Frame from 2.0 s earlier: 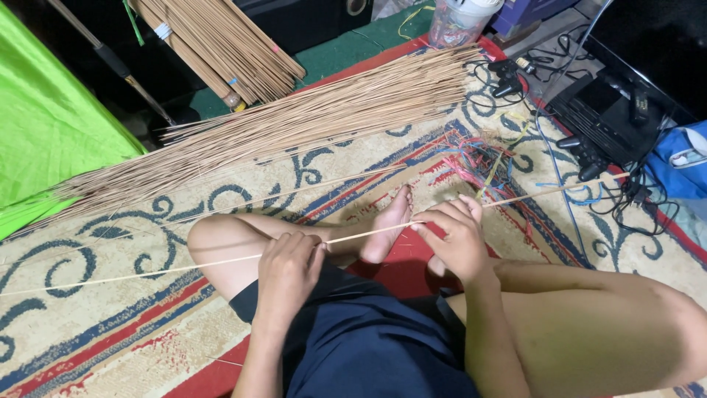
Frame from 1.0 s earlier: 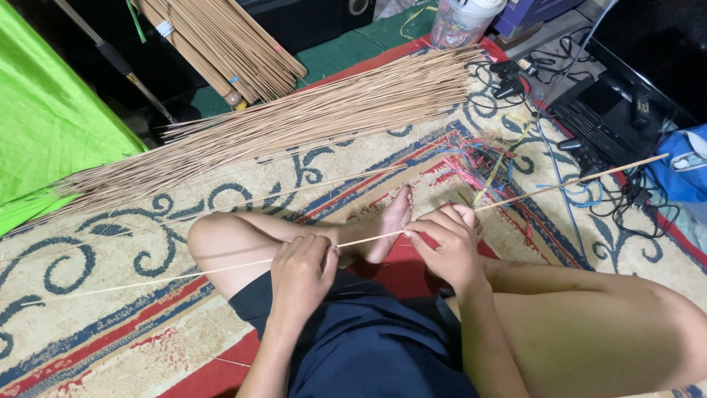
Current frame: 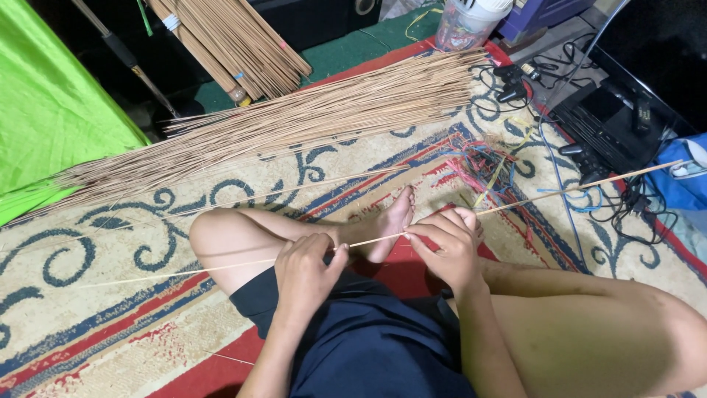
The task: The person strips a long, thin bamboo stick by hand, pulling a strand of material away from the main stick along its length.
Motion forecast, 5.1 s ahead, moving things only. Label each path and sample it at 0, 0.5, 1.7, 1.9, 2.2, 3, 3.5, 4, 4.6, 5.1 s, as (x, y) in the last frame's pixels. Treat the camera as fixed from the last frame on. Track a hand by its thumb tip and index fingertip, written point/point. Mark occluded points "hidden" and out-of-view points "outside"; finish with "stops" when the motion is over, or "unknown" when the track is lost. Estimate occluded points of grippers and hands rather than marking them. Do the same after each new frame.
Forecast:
long thin bamboo stick: (365, 242) (371, 239) (367, 236) (324, 237) (327, 244) (254, 256) (239, 271) (227, 272) (217, 279) (219, 245)
left hand: (344, 246)/(330, 253) (339, 244)/(330, 251) (327, 243)/(317, 249) (307, 240)/(296, 245) (322, 245)/(317, 249) (323, 246)/(317, 250) (328, 248)/(321, 252) (333, 254)/(324, 256) (329, 252)/(321, 256) (293, 229)/(284, 234)
right hand: (407, 231)/(407, 233) (406, 229)/(405, 232) (401, 230)/(399, 230) (420, 224)/(420, 220) (406, 230)/(410, 230) (401, 233)/(401, 231) (405, 230)/(405, 227) (409, 234)/(414, 232) (422, 230)/(422, 227) (430, 199)/(431, 197)

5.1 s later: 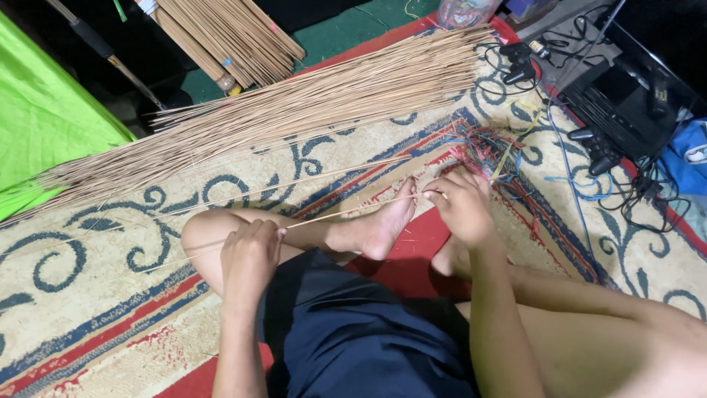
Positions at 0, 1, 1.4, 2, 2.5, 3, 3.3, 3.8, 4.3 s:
long thin bamboo stick: (204, 251) (216, 226) hidden hidden hidden hidden hidden hidden hidden
small bunch of thin bamboo sticks: (219, 202) (219, 202) (205, 212) (210, 209) (228, 195) (220, 206) (210, 209) (204, 207) (204, 211)
left hand: (282, 231)/(273, 236) (282, 218)/(282, 222) (286, 212)/(282, 205) (288, 209)/(288, 206) (287, 207)/(278, 209) stops
right hand: (427, 195)/(427, 193) (397, 193)/(395, 190) (388, 193)/(384, 179) (386, 195)/(385, 189) (432, 163)/(421, 160) (425, 166)/(413, 160) (410, 169)/(396, 166) (409, 174)/(403, 166) (409, 169)/(390, 167)

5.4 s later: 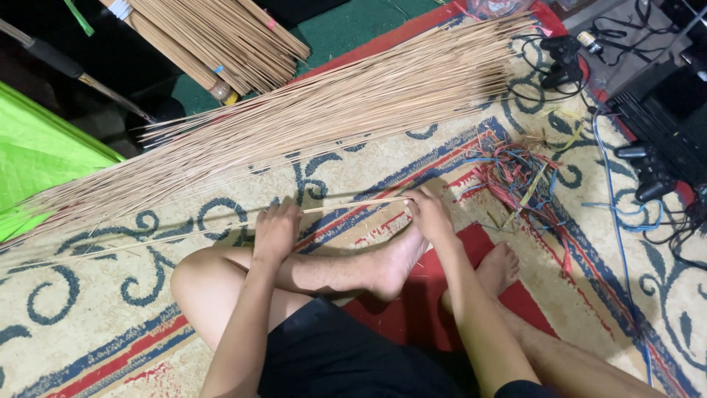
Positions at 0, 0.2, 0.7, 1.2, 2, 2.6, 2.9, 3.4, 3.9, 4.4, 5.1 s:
small bunch of thin bamboo sticks: (204, 232) (197, 232) (199, 240) (192, 242) (194, 234) (199, 238) stops
long thin bamboo stick: hidden hidden hidden hidden hidden (272, 180) (272, 181) (248, 242) (216, 288) (204, 317) (180, 339)
left hand: (303, 216)/(296, 216) (301, 219)/(297, 221) (316, 224)/(312, 219) (314, 224)/(311, 213) (315, 204)/(306, 200) (297, 190)/(291, 185) (301, 189)/(300, 186) (304, 224)/(301, 224) (279, 264)/(274, 269) (289, 305)/(282, 307) (311, 312)/(310, 313)
right hand: (406, 202)/(403, 199) (400, 196)/(397, 188) (396, 208)/(397, 205) (400, 207)/(401, 203) (392, 199)/(394, 190) (380, 184)/(380, 158) (385, 175)/(382, 152) (387, 196)/(383, 191) (386, 221)/(377, 221) (414, 280)/(413, 274) (413, 284)/(414, 282)

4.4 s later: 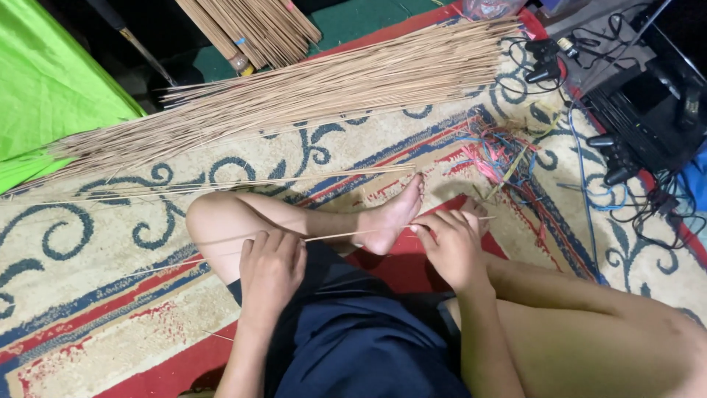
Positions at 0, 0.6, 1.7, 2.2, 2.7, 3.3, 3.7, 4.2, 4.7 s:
long thin bamboo stick: (221, 253) (203, 263) (191, 259) (198, 269) (206, 256) (211, 257) stops
left hand: (302, 243)/(296, 245) (325, 244)/(323, 244) (343, 243)/(337, 244) (341, 243)/(332, 250) (331, 240)/(325, 244) (338, 245)/(332, 247) (339, 244)/(332, 247) stops
right hand: (416, 231)/(414, 227) (416, 228)/(416, 225) (410, 236)/(401, 233) (415, 233)/(410, 230) (416, 231)/(413, 227) (405, 237)/(405, 237) (404, 241)/(403, 235) (404, 236)/(402, 231) (407, 235)/(403, 231)

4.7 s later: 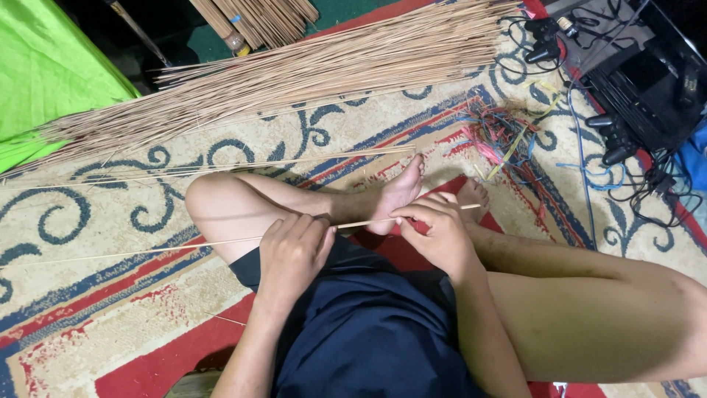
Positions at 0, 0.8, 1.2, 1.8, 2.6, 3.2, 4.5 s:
long thin bamboo stick: (199, 245) (199, 248) (199, 247) (212, 236) (243, 238) (247, 244) (281, 227)
left hand: (332, 227)/(324, 230) (335, 229)/(328, 230) (333, 226)/(326, 229) (321, 222)/(310, 223) (324, 226)/(322, 227) (341, 228)/(337, 230) (299, 212)/(282, 224)
right hand: (397, 220)/(393, 216) (403, 219)/(397, 219) (400, 218)/(395, 217) (403, 218)/(396, 212) (403, 215)/(402, 209) (388, 216)/(388, 215) (413, 204)/(413, 207)

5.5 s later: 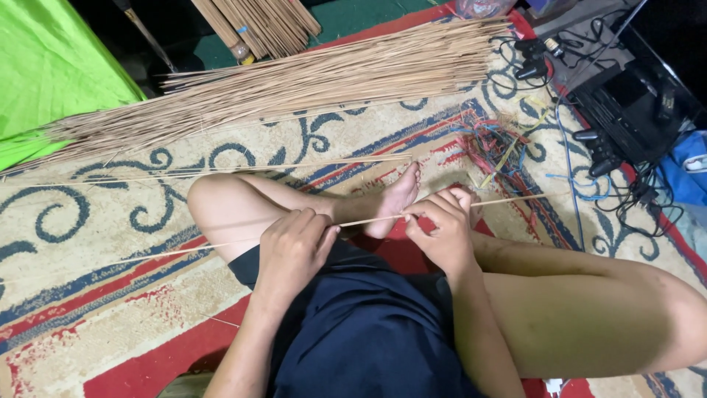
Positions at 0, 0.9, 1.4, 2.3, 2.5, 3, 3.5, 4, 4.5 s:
long thin bamboo stick: (282, 234) (281, 233) (293, 239) (340, 232) (355, 231) (363, 222) (374, 218) (379, 220) (372, 226)

